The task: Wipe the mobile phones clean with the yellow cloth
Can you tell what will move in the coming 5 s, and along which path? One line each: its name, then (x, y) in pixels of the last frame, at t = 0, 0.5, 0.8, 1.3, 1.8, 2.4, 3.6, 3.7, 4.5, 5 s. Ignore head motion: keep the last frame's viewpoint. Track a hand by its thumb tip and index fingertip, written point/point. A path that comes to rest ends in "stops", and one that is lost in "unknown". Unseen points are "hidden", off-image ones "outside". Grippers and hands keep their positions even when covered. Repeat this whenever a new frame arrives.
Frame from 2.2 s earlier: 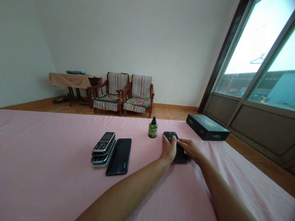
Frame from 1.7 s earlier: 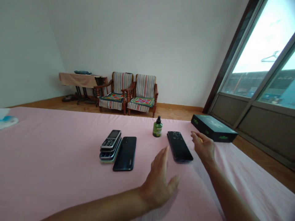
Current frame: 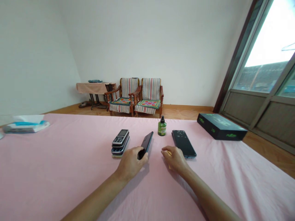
black smartphone with glossy blue back: (146, 145) (143, 141) (141, 143) (140, 143) (149, 152) (150, 155) (145, 149) stops
yellow cloth: (169, 153) (168, 153) (168, 153) (170, 152) (170, 151) (169, 151) (150, 157) (150, 155) (146, 162) (147, 164)
left hand: (146, 153)/(147, 152) (141, 148)/(144, 150) (137, 146)/(141, 144) (139, 146)/(140, 145) (145, 154)/(144, 158) (143, 169)/(140, 166) (140, 156)/(138, 162) (139, 155)/(138, 161) (145, 165)/(144, 163) (144, 161)/(142, 167)
right hand: (163, 150)/(161, 151) (162, 151)/(161, 151) (161, 152)/(161, 151) (167, 151)/(165, 152) (169, 148)/(166, 148) (167, 150)/(165, 148) (149, 159)/(149, 161) (152, 157)/(152, 159) (149, 158)/(145, 159) (147, 159)/(148, 162)

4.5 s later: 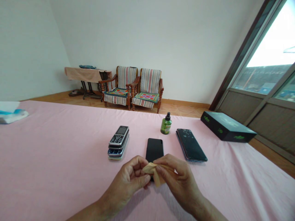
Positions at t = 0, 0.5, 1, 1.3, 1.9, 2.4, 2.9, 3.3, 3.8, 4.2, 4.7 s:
yellow cloth: (153, 172) (156, 176) (157, 175) (150, 186) (155, 185) (157, 175) (157, 175) (160, 166) (153, 138) (151, 141) (150, 155)
left hand: (154, 178)/(151, 173) (153, 173)/(148, 178) (151, 171)/(147, 176) (150, 174)/(145, 181) (153, 187)/(152, 191) (150, 174)/(148, 177) (151, 172)/(148, 175) (146, 174)/(146, 172) (143, 182)/(146, 171) stops
right hand: (158, 167)/(153, 168) (156, 169)/(157, 172) (157, 165)/(155, 168) (150, 176)/(149, 164) (145, 206)/(143, 181) (149, 182)/(148, 163) (150, 174)/(150, 181) (157, 167)/(154, 170) (153, 138)/(150, 140) (153, 142)/(148, 144) (154, 156)/(145, 158)

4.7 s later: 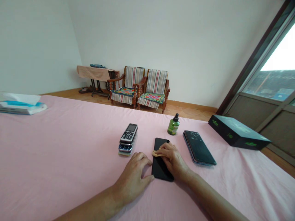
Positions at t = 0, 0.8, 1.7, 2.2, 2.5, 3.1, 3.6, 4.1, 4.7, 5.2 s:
black smartphone with glossy blue back: (162, 160) (162, 160) (162, 160) (162, 160) (162, 160) (162, 160) (162, 160) (163, 157) (160, 154) (158, 154)
yellow cloth: (157, 153) (168, 137) (163, 177) (169, 141) (171, 147) (173, 177) (179, 168) (178, 165) (176, 162) (172, 164)
left hand: (152, 177)/(154, 169) (154, 179)/(157, 165) (153, 177)/(156, 165) (153, 178)/(158, 162) (153, 178)/(158, 161) (154, 177)/(158, 161) (153, 176)/(158, 161) (155, 178)/(160, 162) (153, 177)/(159, 162) (151, 175)/(155, 166)
right hand: (161, 155)/(153, 155) (168, 138)/(164, 138) (169, 178)/(160, 182) (169, 139)/(165, 139) (170, 148)/(166, 148) (174, 179)/(168, 186) (173, 166)/(170, 169) (173, 157)/(169, 159) (172, 155)/(166, 156) (168, 156)/(162, 158)

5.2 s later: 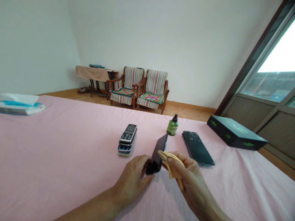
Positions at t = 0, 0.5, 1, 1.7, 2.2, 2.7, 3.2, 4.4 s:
black smartphone with glossy blue back: (158, 154) (157, 153) (159, 153) (160, 152) (161, 150) stops
yellow cloth: (171, 165) (164, 154) (163, 145) (162, 147) (175, 134) (170, 143) (157, 159) (153, 167)
left hand: (150, 175)/(154, 166) (149, 174)/(154, 166) (151, 175)/(155, 166) (155, 170)/(161, 165) (150, 167)/(157, 167) (149, 167)/(157, 165) (149, 165)/(154, 164) (148, 164)/(151, 158)
right hand: (168, 157)/(162, 159) (160, 151)/(156, 153) (160, 143)/(156, 143) (160, 148)/(155, 145) (174, 134)/(171, 132) (169, 143)/(163, 138) (157, 161)/(149, 154) (154, 168)/(144, 161)

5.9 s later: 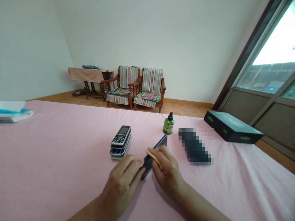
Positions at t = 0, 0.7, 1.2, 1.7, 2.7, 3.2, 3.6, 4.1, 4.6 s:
yellow cloth: (153, 157) (169, 144) (168, 138) (151, 166) (167, 145) (167, 147) (167, 150) (167, 150) (167, 152)
left hand: (141, 168)/(147, 168) (141, 169)/(149, 168) (142, 169)/(148, 168) (143, 168)/(149, 170) (141, 160)/(141, 160) (141, 157)/(138, 159) (145, 164)/(143, 159) (147, 170)/(150, 159) (146, 164)/(148, 159)
right hand: (155, 160)/(146, 151) (170, 145)/(168, 152) (170, 140)/(163, 134) (153, 166)/(143, 156) (168, 147)/(165, 151) (169, 147)/(164, 150) (166, 148)/(163, 151) (166, 148)/(161, 150) (164, 148)/(160, 150)

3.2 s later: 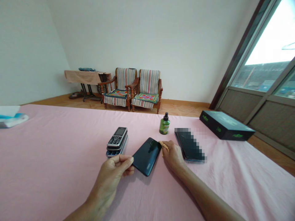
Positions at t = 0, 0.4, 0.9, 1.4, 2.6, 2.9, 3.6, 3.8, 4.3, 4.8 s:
black smartphone with glossy blue back: (147, 157) (149, 158) (150, 155) (150, 151) (143, 149) (145, 149) (154, 154) (152, 154) (154, 150) (152, 154)
yellow cloth: (163, 147) (163, 150) (163, 150) (163, 152) (153, 158) (166, 145) (169, 137) (162, 143) (151, 163) (159, 146)
left hand: (136, 157)/(133, 160) (141, 165)/(139, 160) (142, 170)/(145, 160) (142, 164)/(143, 159) (142, 165)/(146, 161) (137, 160)/(140, 158) (143, 169)/(148, 167) stops
right hand: (165, 147)/(161, 150) (162, 148)/(159, 151) (162, 148)/(157, 150) (160, 148)/(156, 150) (153, 151)/(147, 149) (167, 140)/(162, 137) (169, 140)/(163, 135) (164, 145)/(157, 140) (152, 165)/(143, 156) (162, 149)/(155, 142)

